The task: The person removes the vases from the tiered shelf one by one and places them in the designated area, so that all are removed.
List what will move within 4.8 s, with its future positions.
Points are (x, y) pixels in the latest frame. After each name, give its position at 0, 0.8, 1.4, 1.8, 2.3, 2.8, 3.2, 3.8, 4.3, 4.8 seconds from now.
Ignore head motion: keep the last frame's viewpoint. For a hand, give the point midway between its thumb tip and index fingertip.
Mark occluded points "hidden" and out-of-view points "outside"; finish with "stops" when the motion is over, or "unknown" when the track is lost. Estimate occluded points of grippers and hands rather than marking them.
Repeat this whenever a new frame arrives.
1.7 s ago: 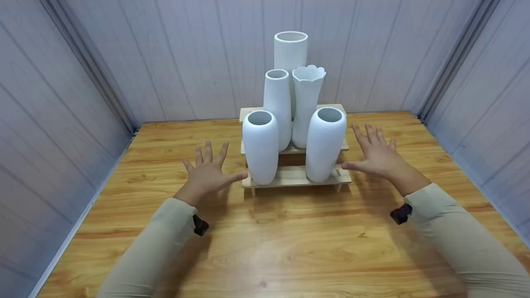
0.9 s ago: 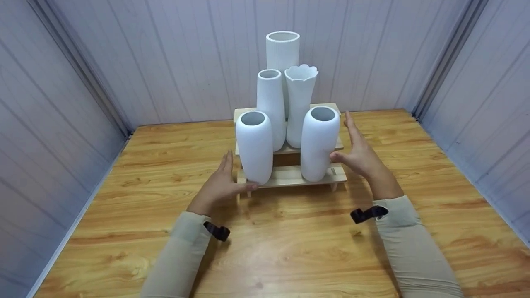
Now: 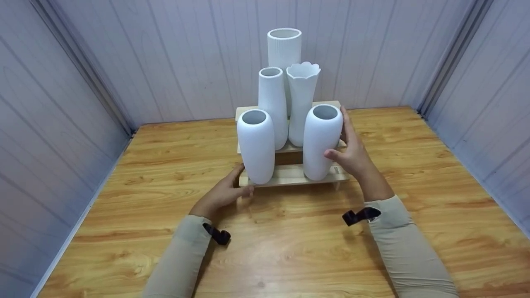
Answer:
smooth white oval vase: (321, 142) (322, 143) (322, 143) (328, 143) (335, 143) (342, 143) (348, 142) (358, 140) (363, 138) (369, 137)
right hand: (331, 125) (323, 128) (319, 132) (325, 131) (332, 131) (338, 131) (345, 130) (354, 127) (360, 125) (366, 123)

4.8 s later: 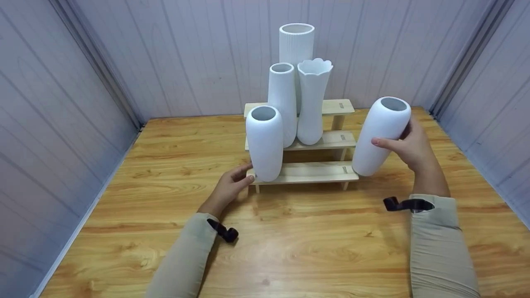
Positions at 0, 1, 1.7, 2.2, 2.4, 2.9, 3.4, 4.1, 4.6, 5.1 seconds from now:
smooth white oval vase: (380, 137) (381, 139) (378, 142) (377, 143) (376, 142) (375, 140) (375, 138) (373, 135) (372, 133) (371, 131)
right hand: (377, 122) (379, 125) (376, 129) (376, 130) (376, 130) (376, 127) (375, 127) (372, 136) (367, 138) (367, 138)

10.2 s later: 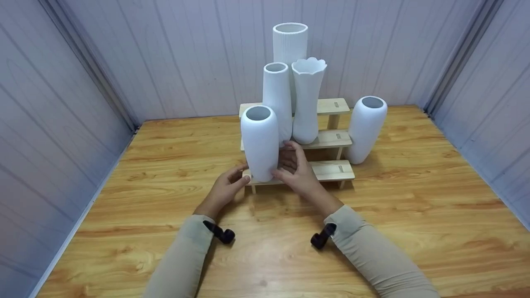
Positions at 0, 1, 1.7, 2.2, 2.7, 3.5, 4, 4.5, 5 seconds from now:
smooth white oval vase: (260, 143) (260, 144) (261, 147) (262, 147) (266, 148) (282, 148) (293, 147) (302, 147) (313, 146)
right hand: (275, 155) (267, 154) (265, 157) (266, 158) (269, 158) (284, 159) (293, 159) (301, 158) (312, 157)

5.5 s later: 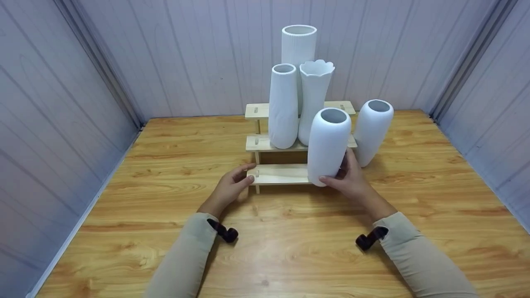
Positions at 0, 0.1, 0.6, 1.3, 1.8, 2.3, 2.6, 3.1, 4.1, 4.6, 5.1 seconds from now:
smooth white oval vase: (328, 147) (329, 147) (338, 146) (348, 144) (348, 144) (348, 145) (350, 144) (359, 144) (378, 143) (385, 142) (390, 142)
right hand: (326, 159) (327, 159) (336, 157) (344, 154) (345, 142) (347, 135) (349, 134) (356, 132) (377, 128) (384, 127) (389, 127)

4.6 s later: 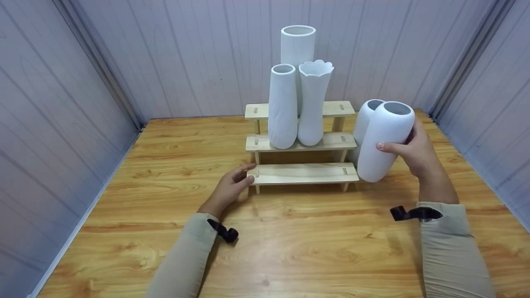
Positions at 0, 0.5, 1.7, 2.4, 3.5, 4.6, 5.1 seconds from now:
smooth white oval vase: (384, 142) (390, 141) (402, 145) (406, 146) (406, 143) (405, 136) (403, 134)
right hand: (383, 127) (388, 126) (402, 130) stops

